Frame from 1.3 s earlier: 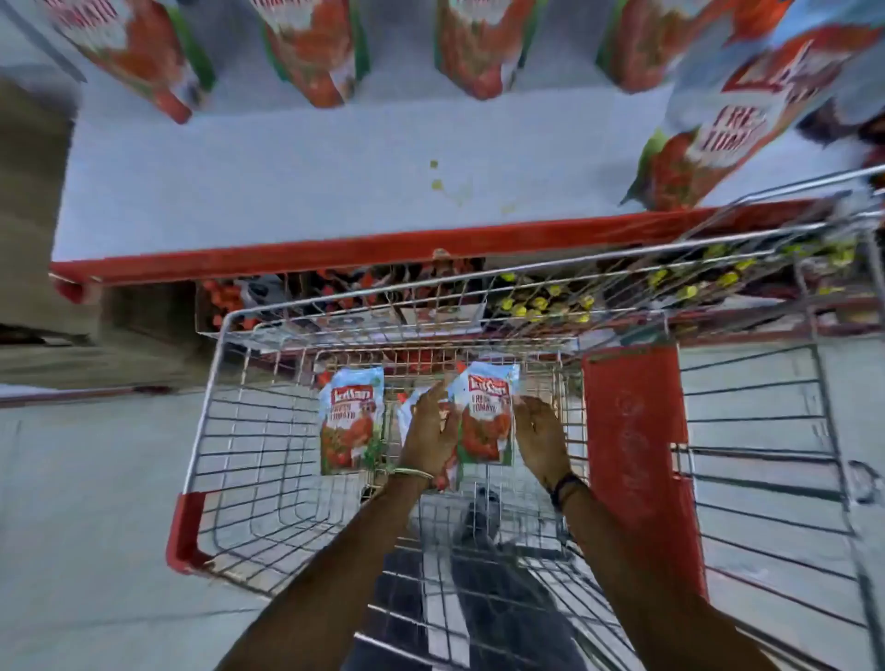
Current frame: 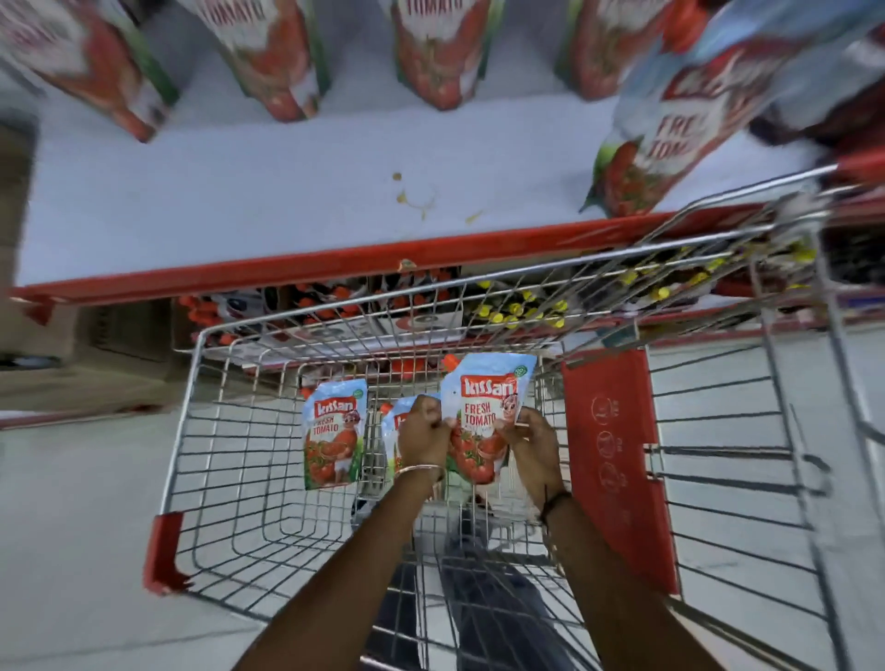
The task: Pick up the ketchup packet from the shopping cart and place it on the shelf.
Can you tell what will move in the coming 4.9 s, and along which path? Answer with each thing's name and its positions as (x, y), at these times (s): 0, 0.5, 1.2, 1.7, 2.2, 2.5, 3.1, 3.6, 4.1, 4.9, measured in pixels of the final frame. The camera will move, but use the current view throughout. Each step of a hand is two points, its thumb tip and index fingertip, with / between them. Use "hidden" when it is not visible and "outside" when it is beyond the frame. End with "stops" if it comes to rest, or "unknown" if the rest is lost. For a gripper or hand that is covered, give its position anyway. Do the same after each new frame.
Kissan tomato ketchup pouch: (484, 415) (501, 331) (478, 134) (472, 141) (480, 144) stops
Kissan tomato ketchup pouch: (400, 436) (400, 436) (400, 436) (400, 436) (400, 436) (400, 436) (416, 448) (404, 436) (331, 364) (272, 162)
left hand: (454, 424)/(449, 416) (438, 339)/(425, 341) (407, 144)/(382, 134) (401, 158)/(393, 140) (361, 338)/(357, 319) (385, 427)/(383, 431) (404, 454)/(399, 450) (382, 449)/(375, 445) (284, 391)/(245, 382) (192, 174)/(146, 162)
right hand: (497, 426)/(502, 421) (524, 346)/(529, 338) (513, 142)/(523, 133) (498, 155)/(511, 146) (452, 369)/(465, 347) (437, 443)/(446, 436) (427, 455)/(435, 456) (414, 451)/(432, 442) (347, 388)/(359, 368) (278, 173)/(305, 157)

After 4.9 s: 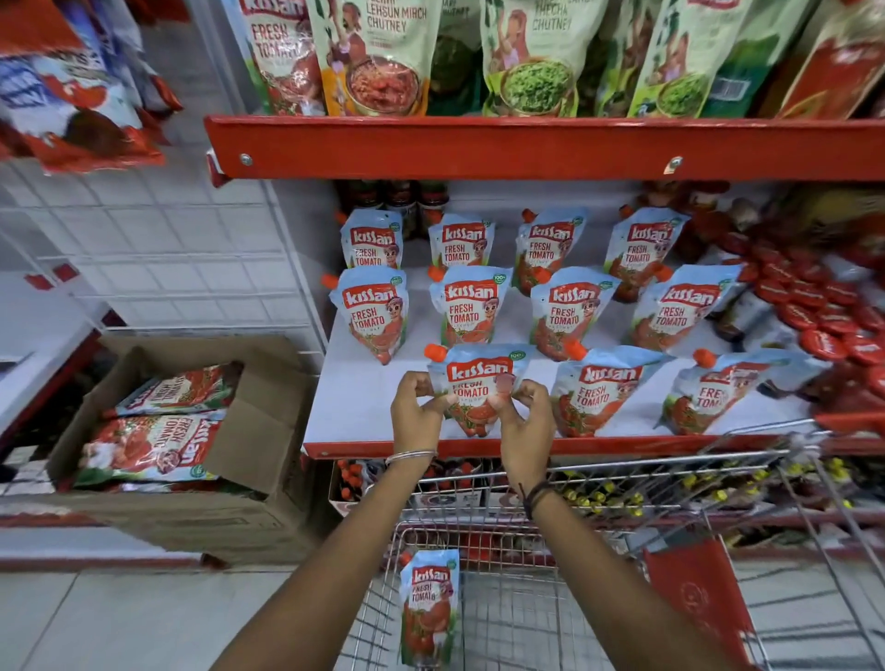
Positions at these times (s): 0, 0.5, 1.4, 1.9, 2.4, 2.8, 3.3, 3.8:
Kissan tomato ketchup pouch: (429, 606) (429, 606) (431, 599) (434, 616) (442, 611) (432, 568) (389, 436) (375, 397)
left hand: (452, 395)/(437, 389) (453, 404)/(442, 388) (415, 594)/(406, 595) (416, 606)/(408, 612) (419, 611)/(413, 608) (406, 594)/(397, 578) (355, 467)/(337, 457) (343, 412)/(329, 399)
right hand: (498, 398)/(511, 391) (492, 407)/(505, 391) (439, 596)/(454, 604) (443, 603)/(450, 616) (446, 602)/(457, 604) (439, 575)/(450, 561) (395, 447)/(410, 430) (380, 399)/(394, 388)

